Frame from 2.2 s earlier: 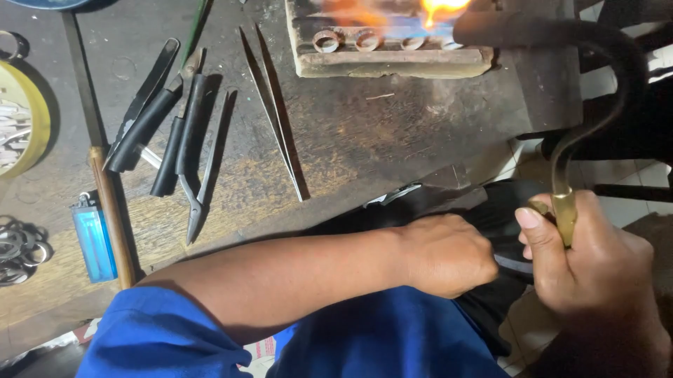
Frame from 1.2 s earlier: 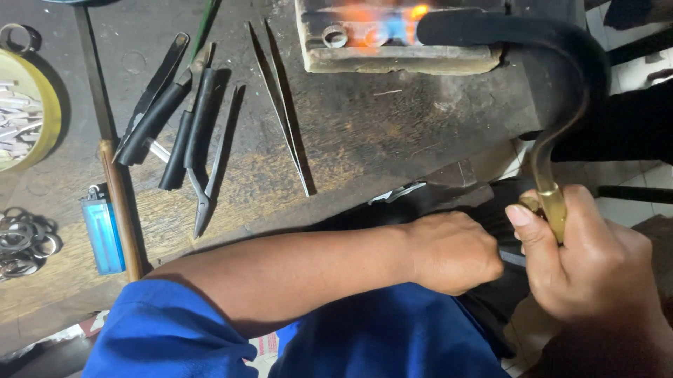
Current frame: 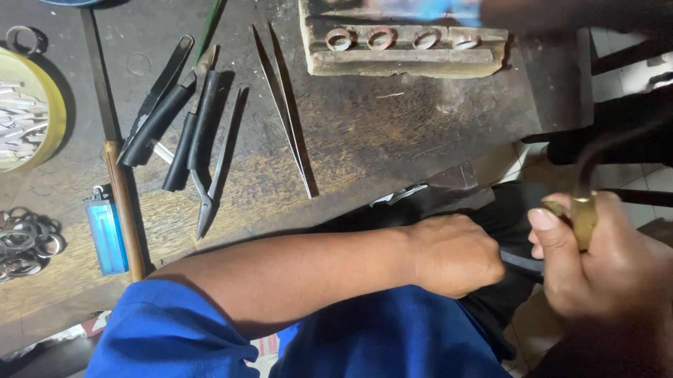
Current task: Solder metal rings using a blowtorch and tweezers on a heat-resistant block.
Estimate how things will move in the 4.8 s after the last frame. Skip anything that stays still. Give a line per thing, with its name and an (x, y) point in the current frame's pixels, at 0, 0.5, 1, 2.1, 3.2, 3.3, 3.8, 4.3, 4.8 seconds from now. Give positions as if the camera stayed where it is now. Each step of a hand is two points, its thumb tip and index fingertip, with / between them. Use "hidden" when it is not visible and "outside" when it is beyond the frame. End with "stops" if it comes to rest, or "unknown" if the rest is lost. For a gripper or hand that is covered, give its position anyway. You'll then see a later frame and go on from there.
curved blowtorch with brass handle: (626, 131) (589, 122) (594, 130) (572, 124) (573, 122) (585, 121) (582, 122) stops
right hand: (547, 207)/(554, 207) (529, 211)/(545, 207) (529, 219)/(542, 222) (519, 215)/(536, 211) (521, 212)/(535, 206) (528, 213)/(540, 207) (524, 211)/(538, 208) stops

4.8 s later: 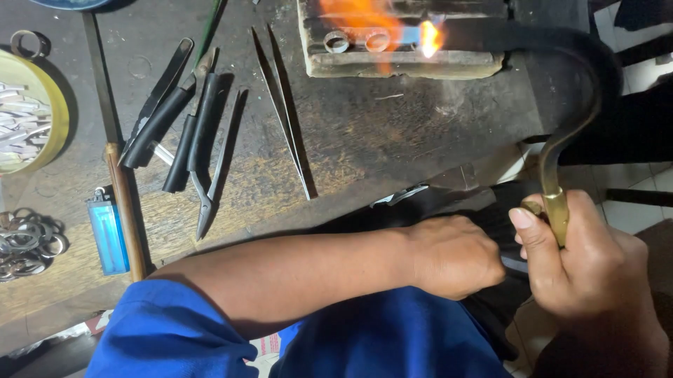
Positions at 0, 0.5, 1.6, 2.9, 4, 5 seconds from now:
curved blowtorch with brass handle: (584, 123) (588, 123) (617, 140) (572, 99) (596, 104) (571, 113)
long steel tweezers: (284, 113) (284, 113) (284, 113) (267, 121) (223, 250) (326, 154)
left hand: (467, 276)/(469, 277) (467, 278)/(471, 281) (471, 278)/(472, 280) (259, 196)/(296, 157) (251, 194)/(234, 170) (345, 129)/(337, 113)
right hand: (524, 215)/(537, 209) (528, 214)/(540, 210) (538, 204)/(545, 200) (514, 184)/(521, 182) (514, 188)/(514, 190) (505, 197)/(508, 200)

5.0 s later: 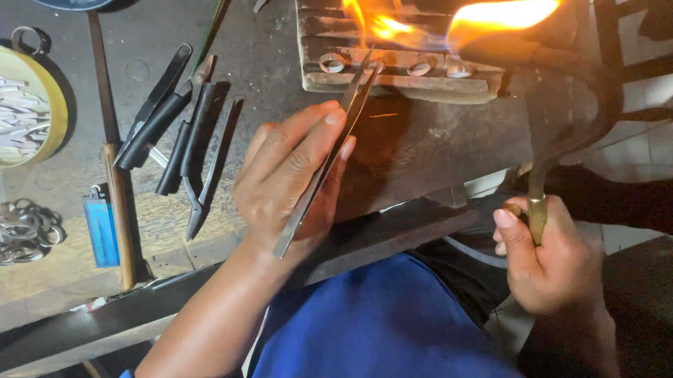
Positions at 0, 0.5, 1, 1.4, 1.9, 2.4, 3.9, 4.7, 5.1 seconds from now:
curved blowtorch with brass handle: (587, 133) (578, 135) (551, 137) (587, 136) (558, 139) (555, 139) (557, 138) (553, 142) (555, 143)
long steel tweezers: (328, 155) (324, 155) (315, 160) (314, 163) (315, 164) (312, 156) (311, 152) (315, 150) (324, 151)
left hand: (349, 138)/(341, 122) (343, 134)/(338, 117) (335, 135)/(333, 118) (335, 140)/(333, 123) (337, 142)/(331, 125) (335, 140)/(325, 121) (334, 139)/(325, 115) (340, 135)/(332, 115) (348, 135)/(346, 125)
right hand: (508, 213)/(510, 215) (505, 213)/(507, 216) (493, 216)/(498, 218) (508, 211)/(513, 210) (496, 214)/(500, 216) (498, 215)/(501, 220) stops

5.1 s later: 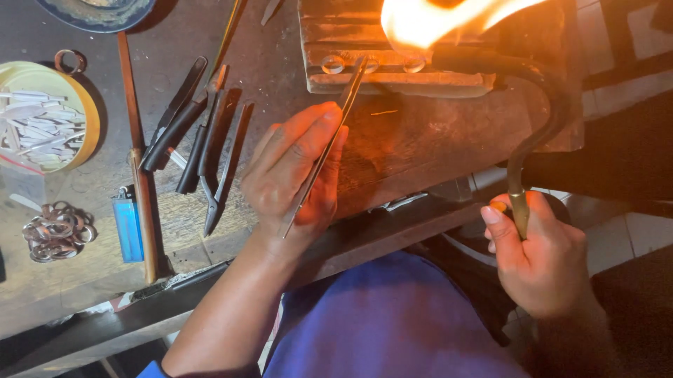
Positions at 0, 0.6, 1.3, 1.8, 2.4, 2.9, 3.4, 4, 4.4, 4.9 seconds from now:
curved blowtorch with brass handle: (547, 132) (605, 120) (581, 120) (526, 118) (515, 121) (522, 128) (529, 132) (528, 123) stops
long steel tweezers: (324, 150) (346, 155) (315, 166) (275, 170) (271, 170) (275, 165) (276, 166) stops
small silver ring: (367, 64) (410, 78) (430, 72) hidden hidden hidden hidden hidden hidden hidden
left hand: (340, 129)/(336, 119) (369, 128)/(368, 114) (349, 129)/(341, 107) (283, 150)/(275, 132) (281, 152)/(275, 140) (285, 149)/(272, 133) (289, 152)/(276, 134) (292, 153)/(279, 135) stops
right hand: (495, 210)/(501, 215) (518, 205)/(519, 210) (513, 204)/(516, 210) (479, 203)/(485, 203) (469, 205)/(477, 208) (470, 207)/(477, 211) (477, 209)/(483, 211) stops

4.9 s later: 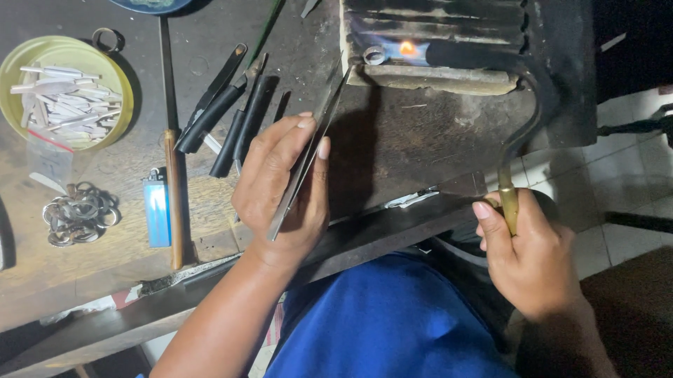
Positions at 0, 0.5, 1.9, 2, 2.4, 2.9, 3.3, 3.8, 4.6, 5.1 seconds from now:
curved blowtorch with brass handle: (530, 128) (538, 139) (532, 133) (523, 129) (531, 133) (540, 134) (536, 131) (541, 136) (543, 136) (563, 133)
right hand: (483, 209)/(488, 209) (489, 209)/(495, 209) (489, 210)/(497, 212) (485, 209)/(492, 206) (487, 214)/(494, 209) (489, 212)/(496, 210) (486, 211)/(495, 209) (489, 215)/(495, 211) (493, 212)/(497, 213) (507, 215)/(517, 211)

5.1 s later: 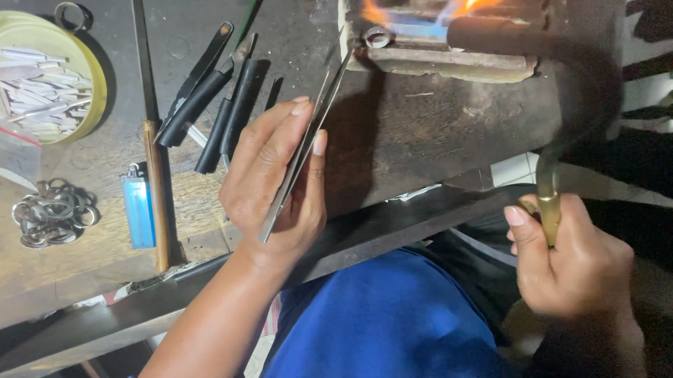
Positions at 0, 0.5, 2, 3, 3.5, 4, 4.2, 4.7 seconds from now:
curved blowtorch with brass handle: (584, 126) (577, 126) (569, 129) (554, 133) (554, 134) (567, 133) (559, 134) (552, 133)
right hand: (517, 213)/(528, 208) (519, 216)/(534, 209) (514, 213)/(523, 210) (504, 214)/(514, 211) (504, 212)/(512, 211) (510, 211)/(518, 206) stops

